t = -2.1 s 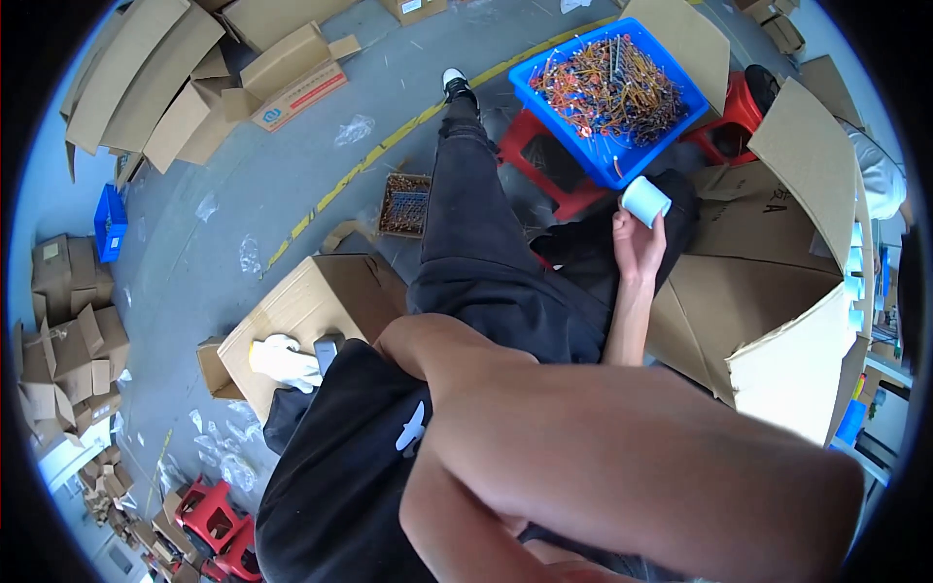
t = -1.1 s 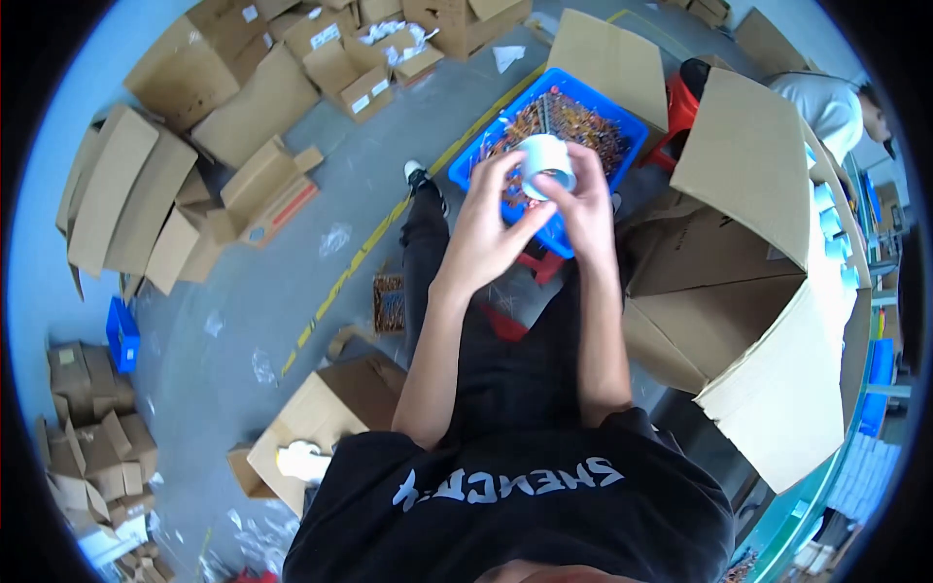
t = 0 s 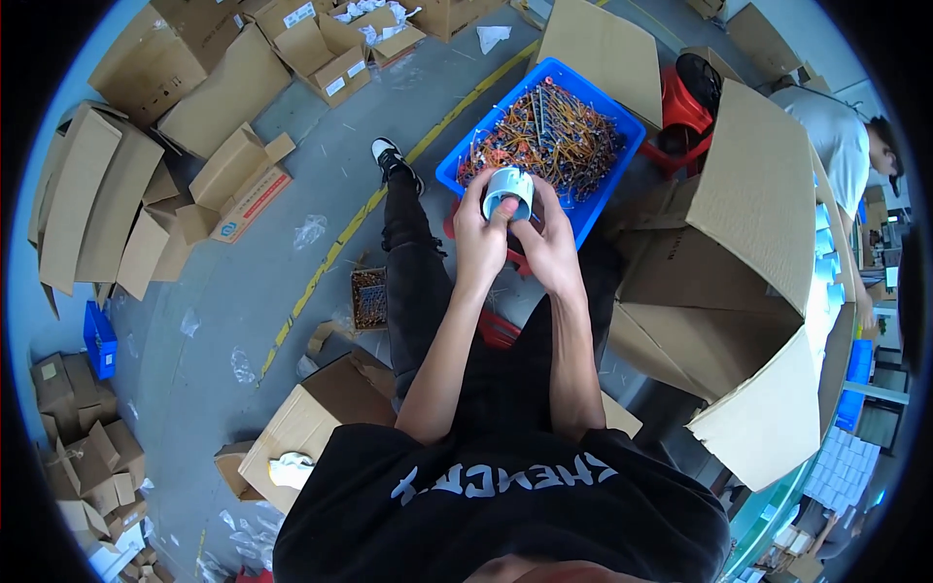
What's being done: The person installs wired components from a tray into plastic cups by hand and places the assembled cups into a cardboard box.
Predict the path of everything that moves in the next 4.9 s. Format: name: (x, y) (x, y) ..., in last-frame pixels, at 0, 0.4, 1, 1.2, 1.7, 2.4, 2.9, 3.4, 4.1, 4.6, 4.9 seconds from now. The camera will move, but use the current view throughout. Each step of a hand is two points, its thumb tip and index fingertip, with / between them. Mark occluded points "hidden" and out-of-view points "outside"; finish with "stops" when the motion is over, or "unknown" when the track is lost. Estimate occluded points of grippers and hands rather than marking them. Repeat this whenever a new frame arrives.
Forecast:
light blue plastic cup: (509, 194) (516, 191) (554, 247) (570, 234) (600, 296) (827, 498) (807, 462) (827, 450) (827, 450) hidden hidden
left hand: (518, 198)/(498, 174) (512, 193)/(505, 170) (517, 214)/(526, 199) (539, 204)/(543, 205) (587, 296)/(591, 272) (428, 233)/(415, 218) (405, 212)/(390, 188) (414, 180)/(409, 152) (487, 207)/(490, 176) (415, 237)/(401, 201) (417, 249)/(401, 215)
right hand: (515, 218)/(524, 179) (508, 206)/(526, 174) (548, 257)/(559, 215) (557, 253)/(569, 210) (588, 299)/(611, 275) (789, 494)/(792, 490) (794, 455)/(781, 466) (798, 436)/(789, 442) (790, 424)/(801, 435) (817, 450)/(815, 447) (839, 294)/(844, 285)

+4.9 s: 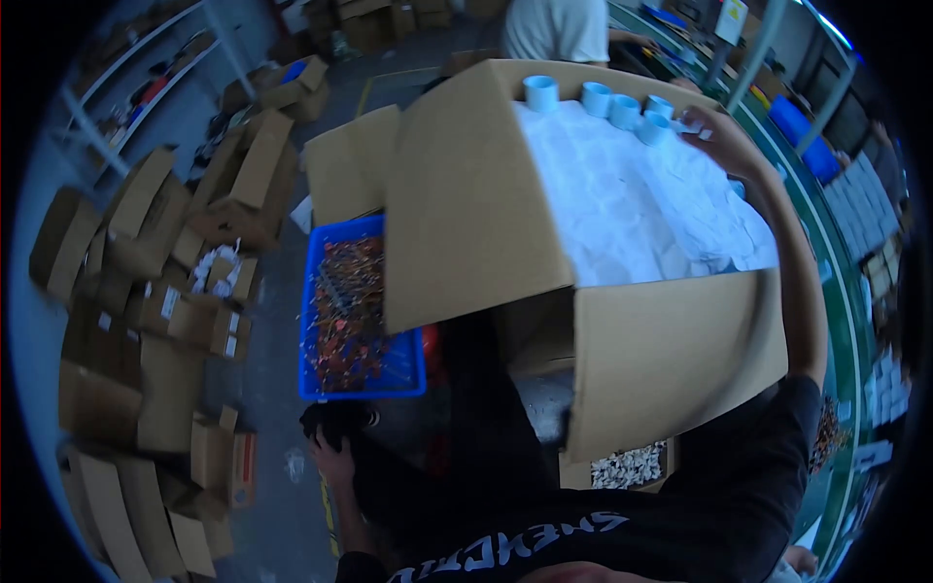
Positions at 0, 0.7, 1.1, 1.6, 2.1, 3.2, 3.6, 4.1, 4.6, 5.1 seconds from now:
light blue plastic cup: (541, 95) (561, 105) (516, 3) (385, 385) (362, 397) (318, 404) (318, 406) (319, 409) (325, 412) (356, 384)
component with orange wires: hidden hidden hidden hidden (391, 340) (375, 377) (366, 398) (351, 414) (357, 409) (361, 382)
left hand: (347, 437)/(319, 421) (353, 431)/(326, 420) (335, 401)/(328, 390) (368, 379)/(391, 373) (343, 395)/(358, 383) (294, 396)/(310, 385) (285, 405)/(305, 391) (285, 408)/(308, 393) (292, 405)/(318, 391) (321, 374)/(352, 348)
right hand: (691, 132)/(688, 117) (575, 124)/(565, 96) (575, 64)/(569, 24) (423, 376)/(418, 366) (397, 347)/(394, 337) (374, 388)/(372, 366) (363, 415)/(358, 388) (351, 430)/(347, 407) (356, 421)/(354, 401) (363, 396)/(366, 378)

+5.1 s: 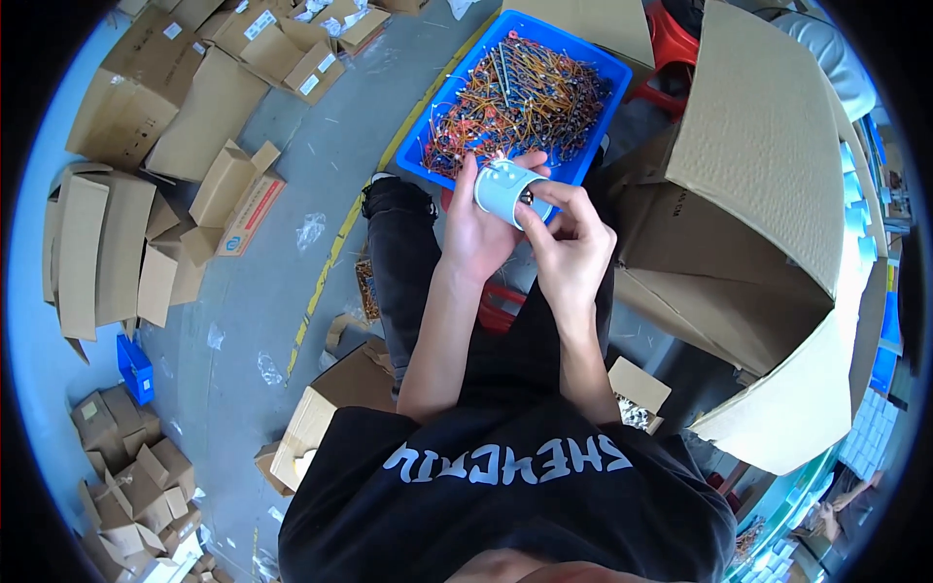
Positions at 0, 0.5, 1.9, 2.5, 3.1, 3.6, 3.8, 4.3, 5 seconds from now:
light blue plastic cup: (510, 192) (489, 197) (477, 203) (493, 213) (511, 211) (517, 210) (511, 200) (511, 187) (477, 196)
component with orange wires: (526, 195) (505, 200) (489, 208) (496, 219) hidden hidden hidden (515, 200) hidden
left hand: (468, 155)/(528, 149) (471, 172)/(509, 161) (449, 168)/(490, 165) (452, 162)/(515, 164) (513, 215)/(509, 170) (530, 230)/(516, 166) (526, 223)/(506, 157) (485, 190)/(501, 162) (464, 203)/(459, 154)
right hand: (517, 212)/(536, 194) (505, 219)/(517, 202) (495, 231)/(510, 219) (486, 229)/(504, 184) (506, 226)/(527, 175) (515, 223)/(530, 171) (509, 215)/(533, 163) (517, 221)/(541, 205) (486, 230)/(511, 194)

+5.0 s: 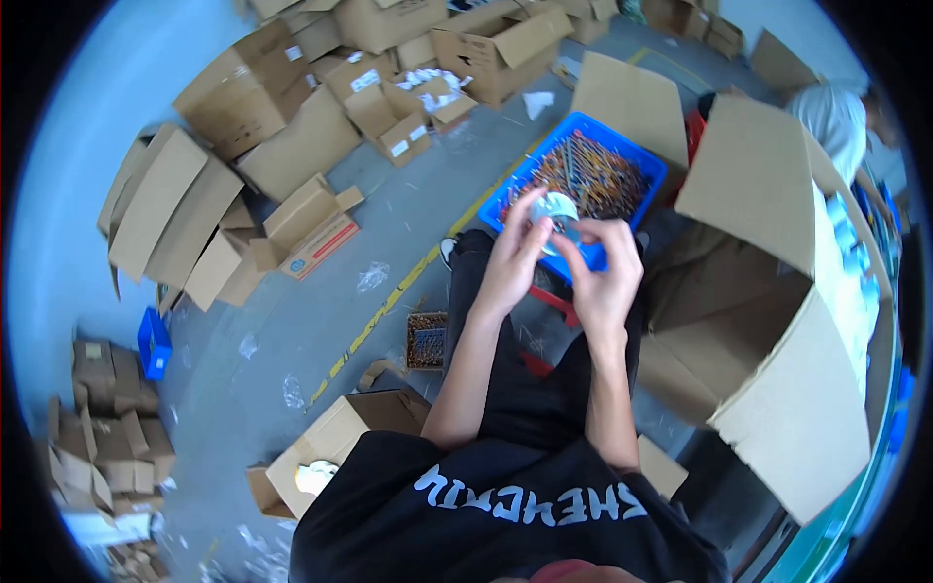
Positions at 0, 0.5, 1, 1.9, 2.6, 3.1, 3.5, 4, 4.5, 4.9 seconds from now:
light blue plastic cup: (554, 220) (577, 229) (585, 217) (619, 247) (544, 213) (549, 221) (547, 219) (536, 240) (538, 242) (542, 229)
component with orange wires: hidden hidden hidden hidden hidden hidden hidden (536, 245) (553, 273) (571, 302)
left hand: (545, 223)/(544, 195) (435, 199)/(466, 169) (419, 199)/(483, 185) (546, 332)/(653, 356) (563, 224)/(530, 185) (560, 231)/(542, 207) (558, 230)/(540, 206) (517, 213)/(526, 215) (515, 212)/(522, 215) (519, 215)/(518, 211)
right hand: (557, 244)/(577, 217) (572, 233)/(571, 224) (596, 215)/(586, 206) (627, 250)/(617, 236) (545, 221)/(551, 197) (547, 233)/(555, 212) (547, 228)/(556, 209) (535, 246)/(549, 223) (537, 256)/(544, 225) (535, 245)/(549, 216)

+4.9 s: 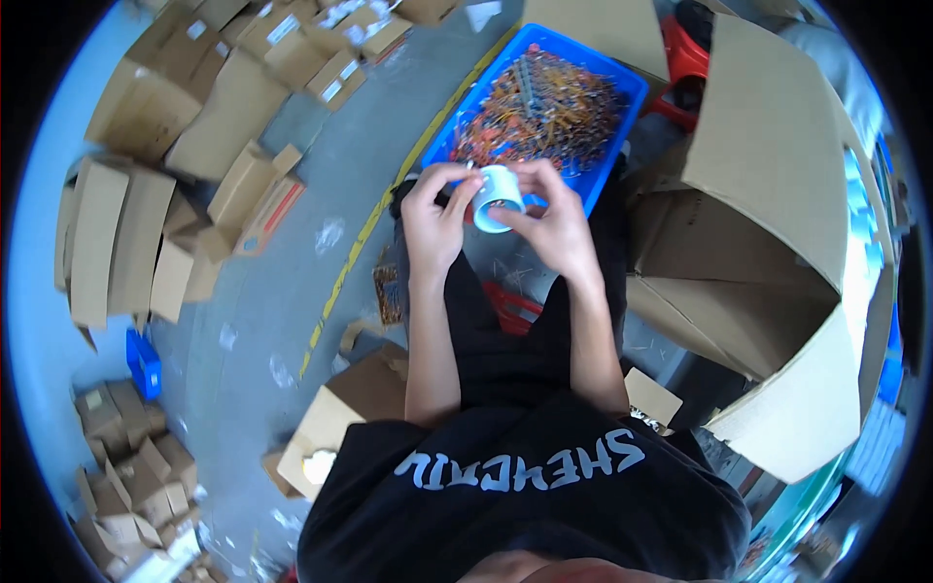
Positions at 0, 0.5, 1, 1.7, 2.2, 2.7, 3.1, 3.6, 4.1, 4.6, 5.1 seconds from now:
light blue plastic cup: (497, 198) (631, 378) (826, 458) (841, 412) (848, 407) hidden hidden hidden hidden hidden hidden
light blue plastic cup: hidden (858, 226) (858, 226) (858, 226) (858, 226) (858, 226) (858, 226) (852, 212) (646, 312) (448, 250) (438, 244)
component with orange wires: (543, 304) (579, 378) hidden hidden hidden hidden hidden hidden hidden hidden hidden
left hand: (466, 182)/(465, 176) (460, 281)/(486, 270) (407, 136)/(409, 140) (356, 192)/(361, 198) (362, 202)/(360, 201) (364, 210)/(357, 199) (395, 192)/(393, 198) (454, 215)/(457, 218) (478, 207)/(500, 212) (419, 232)/(449, 230) (413, 229)/(442, 223)
right hand: (491, 219)/(505, 179) (621, 373)/(644, 344) (830, 451)/(827, 459) (835, 417)/(836, 418) (837, 410)/(845, 412) (837, 413)/(841, 415) (882, 407)/(887, 400) (852, 227)/(855, 216) (669, 346)/(688, 314) (491, 253)/(485, 242) (516, 201)/(522, 197)

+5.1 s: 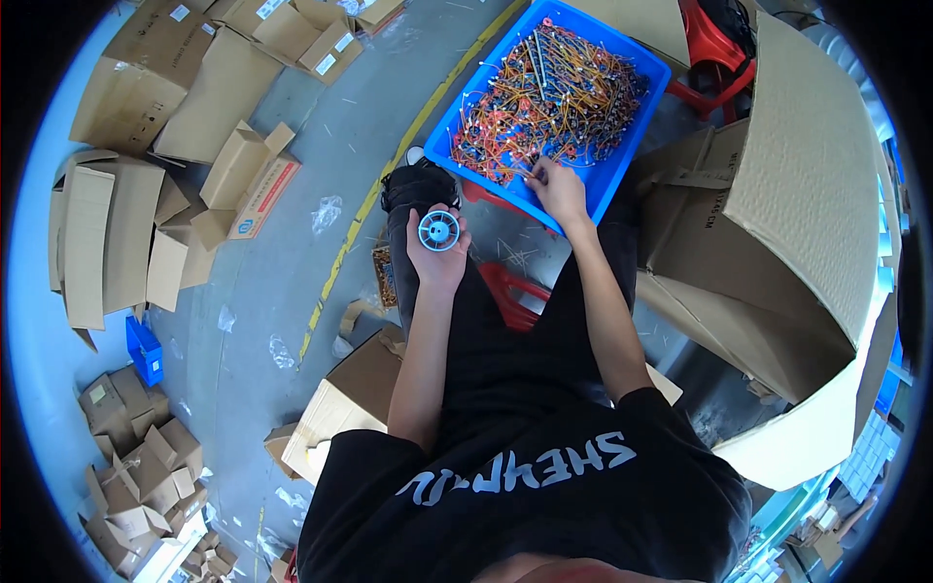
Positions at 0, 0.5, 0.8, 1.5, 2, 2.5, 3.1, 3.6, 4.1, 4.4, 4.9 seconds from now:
light blue plastic cup: (439, 230) (437, 232) (445, 192) (436, 191) (443, 193) (446, 193) (487, 180) (507, 185) (502, 179) (498, 187) (486, 186)
component with orange wires: (528, 173) (534, 159) (550, 145) (480, 222) (491, 225) (500, 217) (509, 208) (516, 200) (522, 193) (529, 205) (502, 198)
left hand: (412, 214)/(443, 208) (412, 213)/(442, 208) (415, 179)/(444, 170) (380, 161)/(424, 158) (385, 162)/(433, 159) (387, 163)/(436, 161) (417, 164)/(477, 136) (454, 169)/(501, 131) (481, 161)/(507, 137) (473, 156)/(517, 139) (456, 158)/(505, 149)
right hand: (524, 181)/(531, 177) (534, 163)/(532, 159) (560, 156)/(557, 146) (480, 233)/(487, 224) (493, 235)/(503, 228) unknown

